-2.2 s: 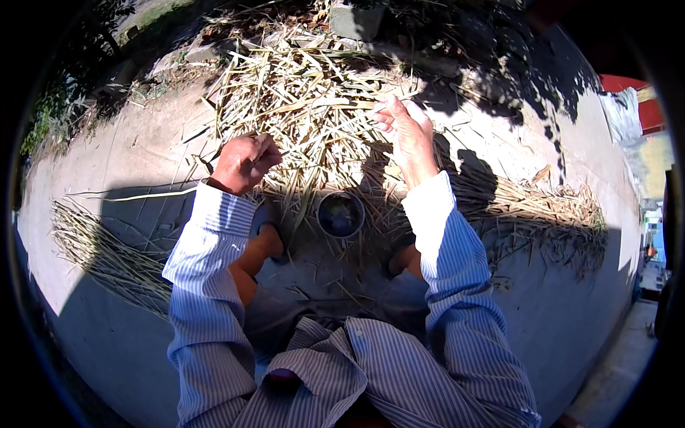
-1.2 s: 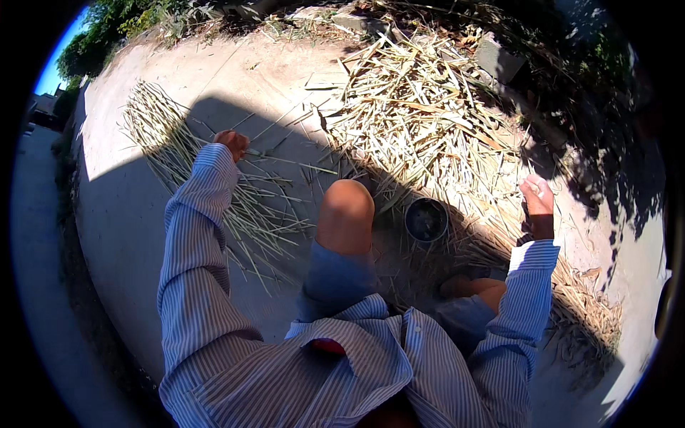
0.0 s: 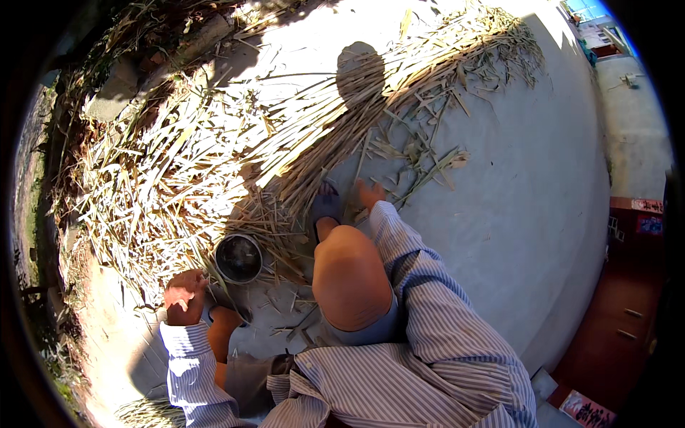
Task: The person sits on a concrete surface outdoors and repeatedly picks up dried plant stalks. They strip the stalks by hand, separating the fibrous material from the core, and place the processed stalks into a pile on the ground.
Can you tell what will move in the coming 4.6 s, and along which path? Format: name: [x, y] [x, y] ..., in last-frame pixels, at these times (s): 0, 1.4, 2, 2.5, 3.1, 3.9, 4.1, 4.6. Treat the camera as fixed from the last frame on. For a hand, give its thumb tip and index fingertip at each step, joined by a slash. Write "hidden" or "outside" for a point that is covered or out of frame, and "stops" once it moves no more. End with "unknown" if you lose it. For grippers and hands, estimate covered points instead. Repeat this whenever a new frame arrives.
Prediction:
small bunch of dried stalks: [359, 155] [386, 120] [333, 118] hidden hidden hidden hidden hidden
long dried stalk with leaves: hidden hidden hidden hidden [317, 108] [293, 55] [248, 62] [224, 32]
left hand: [205, 284]/[199, 276] [226, 277]/[214, 262] [221, 283]/[209, 269] [216, 287]/[204, 272] [219, 299]/[207, 276] [220, 294]/[209, 271] [187, 258]/[174, 243] [114, 197]/[105, 193]
right hand: [358, 181]/[376, 184] [373, 118]/[370, 133] [322, 111]/[331, 95] [307, 114]/[311, 101] [319, 119]/[325, 109] [310, 51]/[307, 54] [241, 62]/[240, 65] [133, 142]/[135, 131]

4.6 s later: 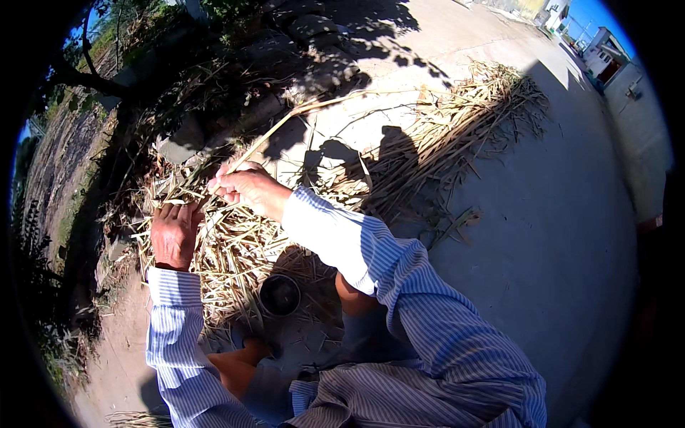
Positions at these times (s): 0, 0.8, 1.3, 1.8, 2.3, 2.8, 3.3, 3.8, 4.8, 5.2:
long dried stalk with leaves: [280, 122] [227, 199] [244, 172] [292, 141] [333, 130] [350, 127] [346, 132] [326, 140] [294, 151] [303, 148]
left hand: [199, 211]/[192, 207] [151, 291]/[144, 289] [118, 279]/[118, 279] [227, 196]/[218, 189] [213, 209]/[207, 206] [246, 196]/[245, 198] [228, 173]/[228, 177] [278, 182]/[273, 184] [249, 193]/[241, 190] [184, 175]/[181, 178]
right hand: [219, 180]/[220, 174] [283, 140]/[281, 145] [282, 135]/[279, 143] [259, 152]/[254, 160] [298, 136]/[290, 145] [303, 139]/[299, 147] [291, 152]/[290, 153] [302, 150]/[303, 153] [286, 151]/[285, 152] [284, 150]/[284, 152]

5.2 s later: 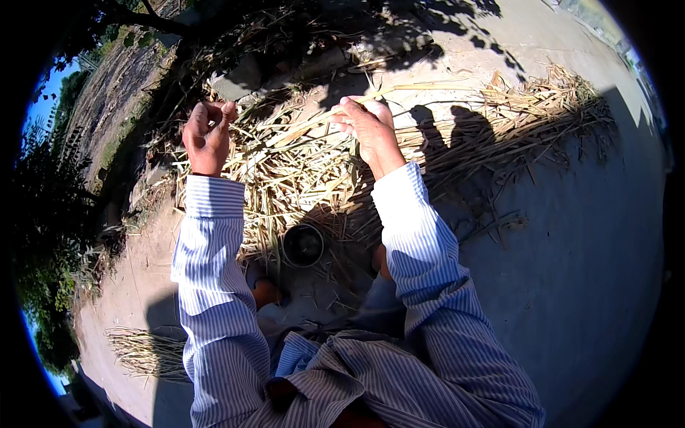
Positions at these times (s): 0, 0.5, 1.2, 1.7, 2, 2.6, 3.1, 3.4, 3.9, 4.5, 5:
long dried stalk with leaves: [364, 101] [389, 93] [398, 94] [373, 95] [380, 97] [320, 91] [226, 159] [223, 172] [227, 166] [309, 114] [329, 114]
left hand: [233, 104]/[229, 107] [311, 127]/[310, 126] [319, 119]/[321, 110] [220, 145]/[216, 146] [142, 212]/[139, 208] [132, 277]/[131, 281] [181, 211]/[177, 211] [192, 201]/[191, 200] [200, 193]/[188, 185] [308, 251]/[309, 239] [280, 204]/[276, 200]
right hand: [343, 98]/[343, 100] [345, 100]/[345, 104] [337, 100]/[333, 105] [386, 84]/[382, 84] [423, 83]/[414, 83] [354, 66]/[350, 65] [282, 108]/[291, 108] [282, 116]/[291, 115] [302, 103]/[303, 104] [333, 105]/[329, 104] [320, 108]/[321, 109]

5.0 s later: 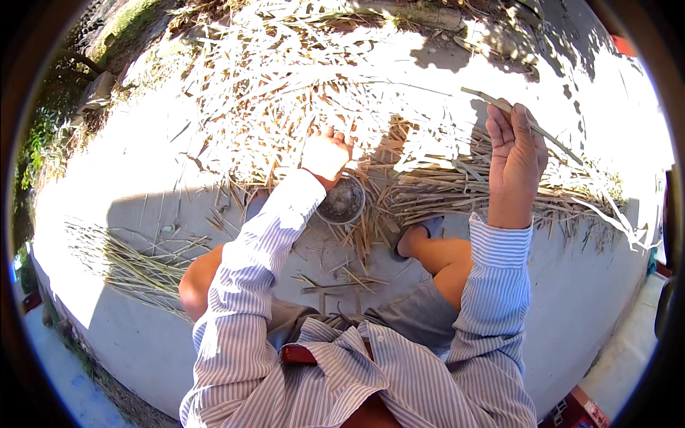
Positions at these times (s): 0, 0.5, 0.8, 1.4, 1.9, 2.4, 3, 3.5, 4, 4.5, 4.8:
long dried stalk with leaves: [524, 121] [399, 81] [412, 85] [403, 77] [427, 81] [399, 87] [391, 70] [410, 73] [411, 70] [409, 69] [406, 40]
left hand: [348, 149]/[344, 142] [290, 107]/[283, 86] [287, 97]/[284, 93] [220, 77]/[195, 68] [360, 99]/[357, 86] [324, 104]/[313, 103] [256, 117]/[246, 105] [262, 89]/[263, 95] [308, 98]/[299, 96] [289, 103]/[284, 91] [264, 78]/[265, 70]
right hand: [523, 110]/[513, 104] [508, 94]/[498, 88] [513, 97]/[501, 92] [530, 98]/[519, 88] [433, 74]/[416, 67] [418, 72]/[409, 79] [442, 60]/[429, 51] [400, 70]/[390, 68] [391, 69]/[385, 66] [465, 60]/[447, 62] [442, 100]/[448, 105]

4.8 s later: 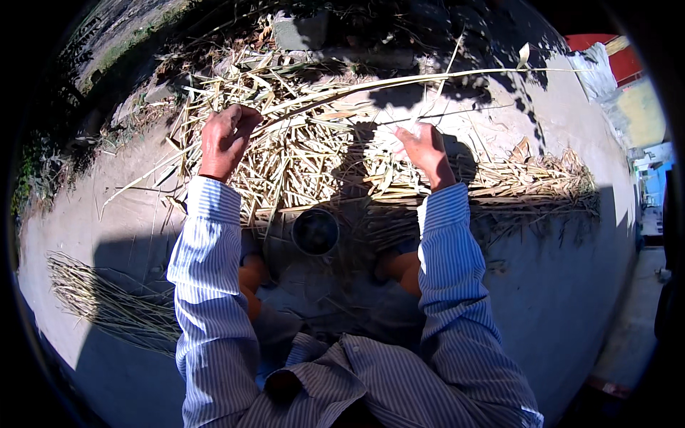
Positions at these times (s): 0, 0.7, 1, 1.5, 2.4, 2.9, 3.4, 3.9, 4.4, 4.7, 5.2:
long dried stalk with leaves: [359, 88] [349, 117] [337, 117] [343, 118] [341, 125] [344, 119] [363, 116] [363, 114] [344, 121] [361, 117] [344, 119]
left hand: [252, 124]/[253, 118] [283, 117]/[277, 113] [314, 136]/[308, 119] [184, 86]/[186, 87] [262, 102]/[251, 99] [309, 120]/[307, 118] [306, 137]/[298, 130] [235, 146]/[227, 138] [321, 124]/[317, 128] [202, 97]/[205, 102] [301, 138]/[290, 135]
right hand: [393, 133]/[399, 136] [379, 105]/[374, 113] [366, 108]/[360, 117] [381, 108]/[373, 115] [380, 112]/[374, 116] [373, 110]/[367, 114] [385, 106]/[381, 106] [415, 101]/[409, 105] [355, 112]/[353, 113] [382, 107]/[382, 106] [393, 104]/[392, 105]

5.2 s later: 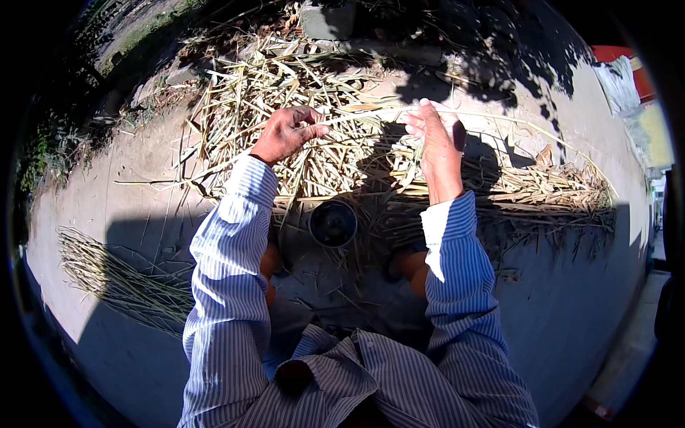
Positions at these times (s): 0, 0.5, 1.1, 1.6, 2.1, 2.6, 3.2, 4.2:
long dried stalk with leaves: [375, 112] [386, 119] [375, 116] [376, 116] [378, 117] [368, 116] [378, 118] [357, 118]
left hand: [329, 127]/[318, 124] [286, 98]/[281, 107] [328, 111]/[322, 95] [333, 120]/[331, 121] [350, 128]/[345, 127] [344, 129]/[336, 120] [265, 97]/[260, 92] [348, 128]/[336, 122]
right hand: [425, 101]/[424, 102] [409, 109]/[409, 108] [397, 105]/[396, 105] [396, 107]/[396, 104] [408, 104]/[408, 105] [406, 108]/[403, 103] [405, 107]/[396, 107] [395, 102]/[389, 108]

